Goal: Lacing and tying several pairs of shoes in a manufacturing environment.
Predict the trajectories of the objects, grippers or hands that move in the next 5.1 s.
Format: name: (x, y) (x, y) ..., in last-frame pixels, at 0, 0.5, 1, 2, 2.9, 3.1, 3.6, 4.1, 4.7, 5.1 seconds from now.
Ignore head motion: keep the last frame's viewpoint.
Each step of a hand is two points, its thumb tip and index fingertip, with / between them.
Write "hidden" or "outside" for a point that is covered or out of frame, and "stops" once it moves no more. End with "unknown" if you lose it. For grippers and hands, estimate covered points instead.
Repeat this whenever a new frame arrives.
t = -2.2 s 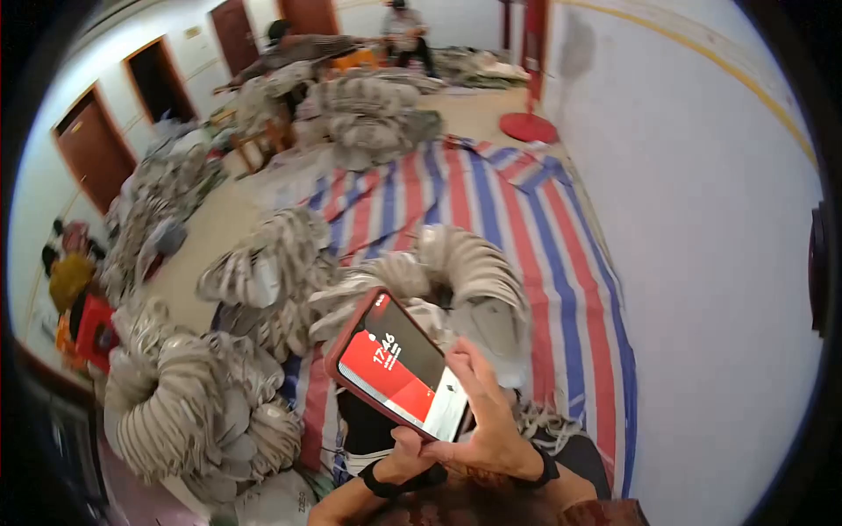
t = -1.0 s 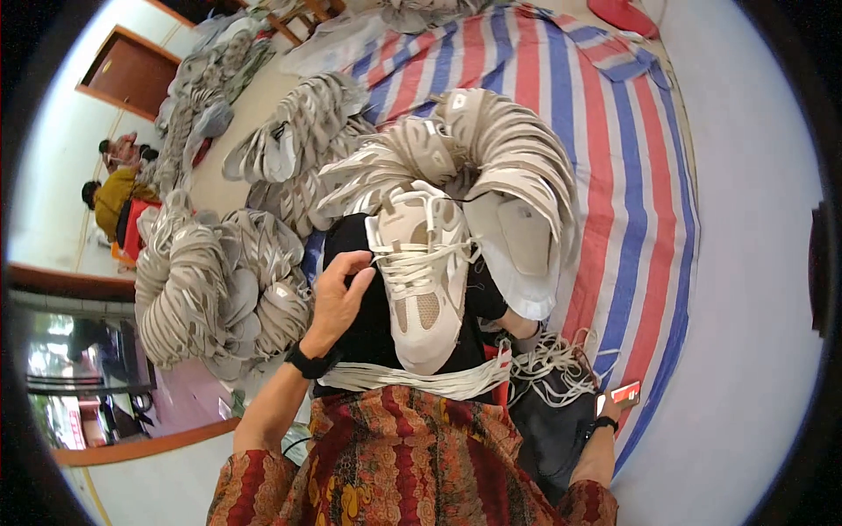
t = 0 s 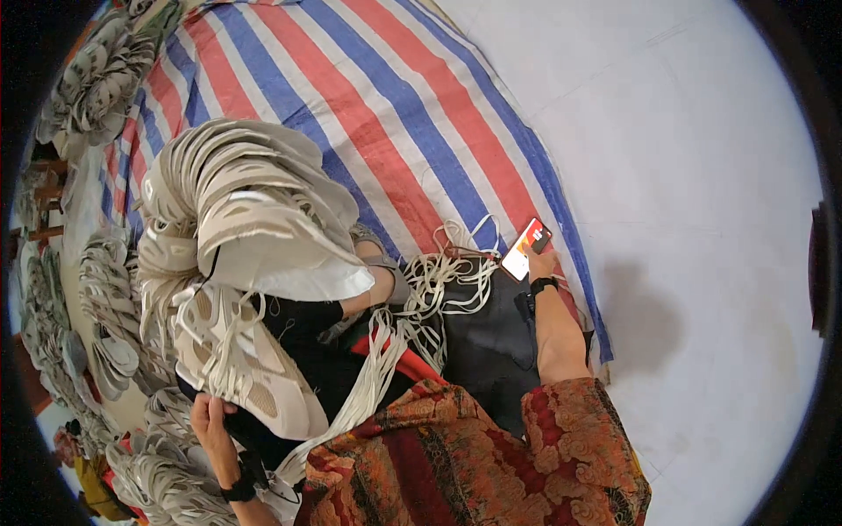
smartphone in a red case: (526, 249) (520, 248) (507, 263) stops
white flat shoelace: (230, 362) (225, 360) (218, 375) (218, 419) (238, 377) (234, 372) (236, 383) (234, 372) (219, 391) (218, 385)
left hand: (215, 397)/(224, 409) (210, 400)/(221, 413) (216, 438)/(227, 442) outside (230, 364)/(238, 365) (225, 362)/(234, 364) (226, 369)/(230, 371) (233, 378)/(232, 377) (245, 418)/(237, 418) (236, 404)/(228, 402)
right hand: (521, 245)/(540, 250) (504, 243)/(542, 241) (494, 196)/(495, 191) (266, 475)/(269, 466) (236, 370)/(223, 360) (238, 368)/(220, 357) (233, 369)/(223, 364) (215, 293)/(208, 294) (231, 352)/(210, 352) (230, 344)/(216, 342)

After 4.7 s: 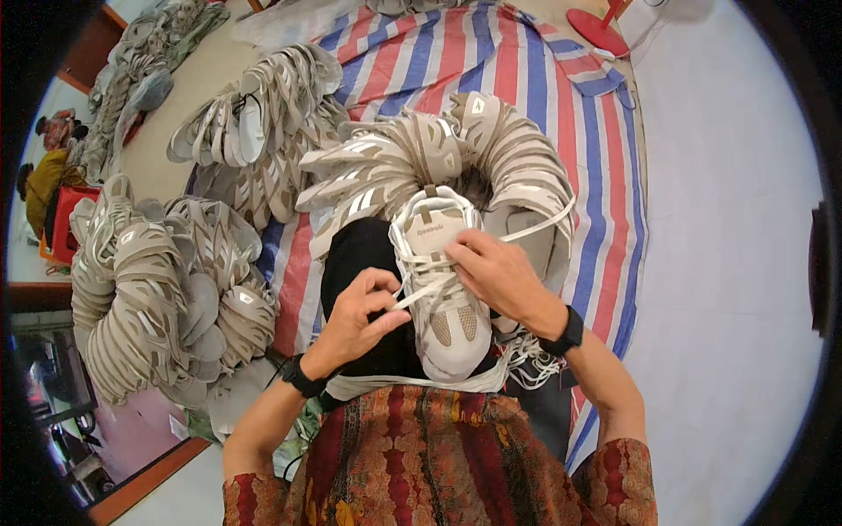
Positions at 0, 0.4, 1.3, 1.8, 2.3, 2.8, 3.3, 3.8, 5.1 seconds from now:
white flat shoelace: (439, 283) (438, 278) (440, 278) (444, 273) (444, 273) (444, 278) (463, 267) (426, 293) (437, 268)
left hand: (404, 318)/(393, 312) (413, 302)/(406, 294) (405, 271)/(403, 266) (413, 276)/(412, 275) (409, 256)/(409, 246) (407, 257)/(411, 245) (438, 260)/(442, 254) (225, 443)/(259, 435) (231, 316)/(230, 303)
right hand: (466, 269)/(457, 252) (467, 263)/(465, 252) (448, 253)/(460, 250) (481, 236)/(493, 251) (465, 244)/(467, 237) (470, 262)/(476, 254) (570, 237)/(573, 241) (428, 272)/(430, 257) (563, 266)/(564, 260)

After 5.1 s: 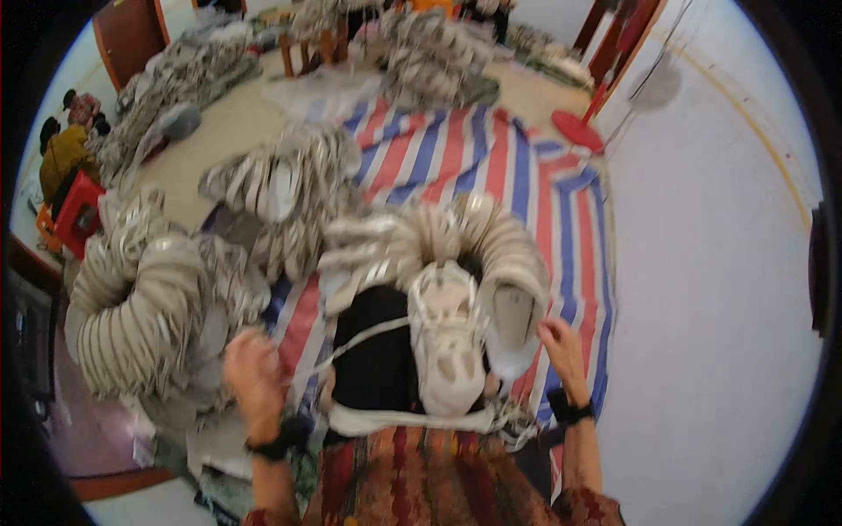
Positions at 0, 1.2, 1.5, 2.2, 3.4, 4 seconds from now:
left hand: (262, 343)/(260, 333) (435, 318)/(435, 315) (436, 318)/(434, 314) (428, 321)/(429, 317) (408, 327)/(409, 316) (437, 334)/(436, 329)
right hand: (540, 332)/(540, 328) (454, 340)/(460, 338) (459, 320)/(459, 315) (526, 278)/(530, 273) (536, 284)/(537, 275) (469, 306)/(470, 299)

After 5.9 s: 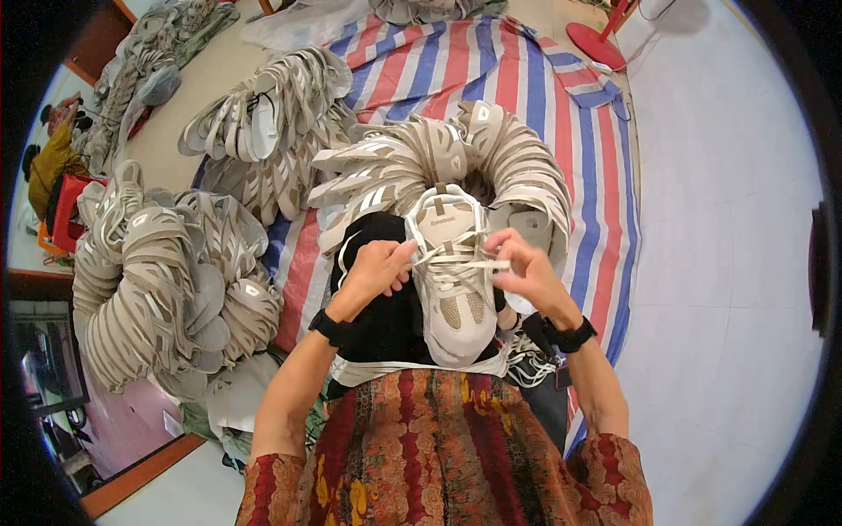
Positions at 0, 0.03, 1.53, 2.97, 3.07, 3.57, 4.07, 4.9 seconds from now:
left hand: (411, 243)/(405, 267) (413, 244)/(406, 269) (417, 250)/(421, 229) (432, 245)/(433, 231) (432, 257)/(433, 247) (428, 265)/(430, 256) (434, 252)/(430, 254) (435, 262)/(429, 253)
right hand: (497, 285)/(505, 277) (500, 275)/(508, 269) (481, 241)/(476, 228) (469, 245)/(463, 234) (472, 247)/(467, 234) (478, 250)/(468, 235) (461, 240)/(466, 237) (475, 237)/(486, 252)

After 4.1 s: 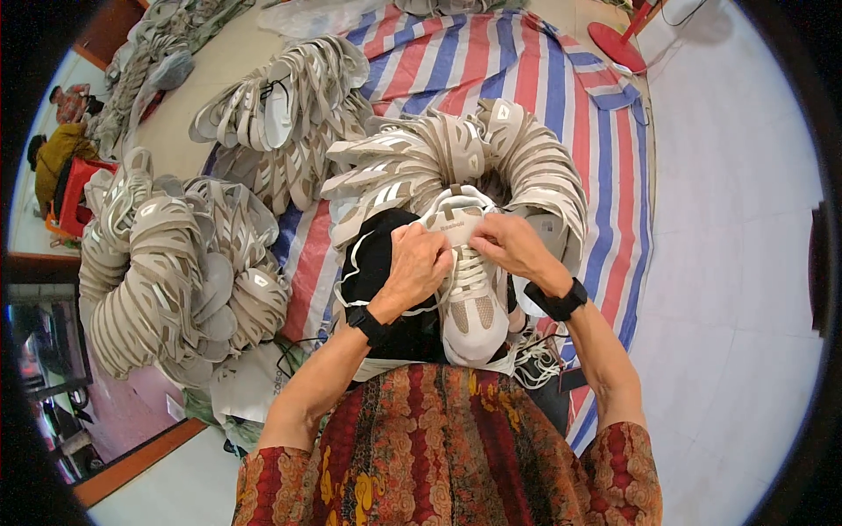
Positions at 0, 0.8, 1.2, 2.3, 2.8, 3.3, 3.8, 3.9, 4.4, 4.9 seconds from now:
left hand: (447, 254)/(442, 256) (447, 264)/(442, 255) (437, 275)/(433, 271) (264, 371)/(264, 369) (313, 225)/(295, 203) (467, 208)/(466, 201) (474, 220)/(477, 218) (477, 220)/(480, 218) (471, 217)/(474, 215) (432, 240)/(419, 256)
right hand: (474, 243)/(479, 239) (488, 241)/(498, 256) (502, 238)/(510, 249) (690, 334)/(690, 327) (538, 260)/(532, 249) (497, 247)/(495, 251) (491, 245)/(493, 253) (498, 250)/(497, 259) (492, 247)/(488, 250) (514, 224)/(516, 215)

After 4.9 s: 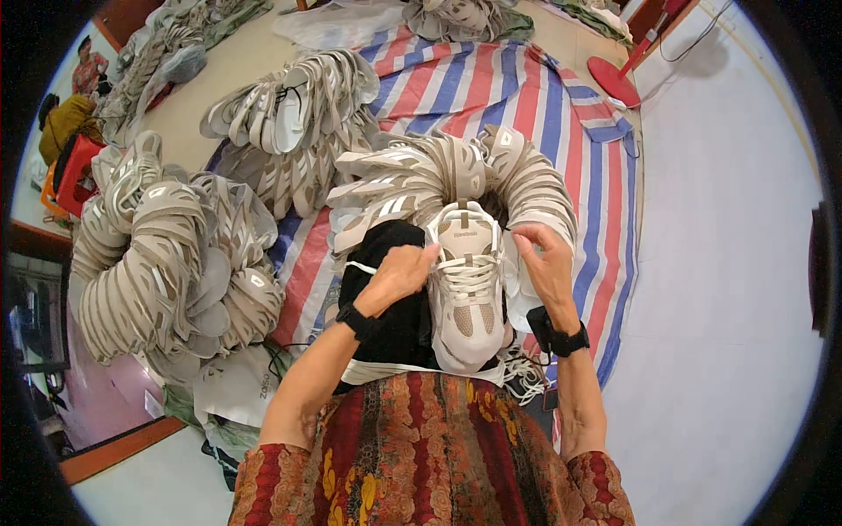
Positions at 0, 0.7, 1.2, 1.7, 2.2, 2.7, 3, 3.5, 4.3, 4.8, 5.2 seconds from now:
left hand: (437, 249)/(421, 265) (299, 340)/(302, 342) (232, 345)/(234, 338) (410, 256)/(415, 254) (439, 265)/(435, 272) (436, 263)/(433, 265) (435, 265)/(436, 265) (426, 273)/(425, 271) (478, 230)/(478, 222) (488, 257)/(491, 254) (461, 230)/(463, 226)
right hand: (516, 238)/(518, 230) (394, 307)/(397, 295) (437, 342)/(443, 334) (462, 261)/(464, 254) (460, 273)/(456, 256) (459, 261)/(458, 256) (504, 227)/(509, 225) (476, 255)/(470, 242) (509, 248)/(501, 221) (501, 264)/(499, 240) (500, 260)/(500, 242)

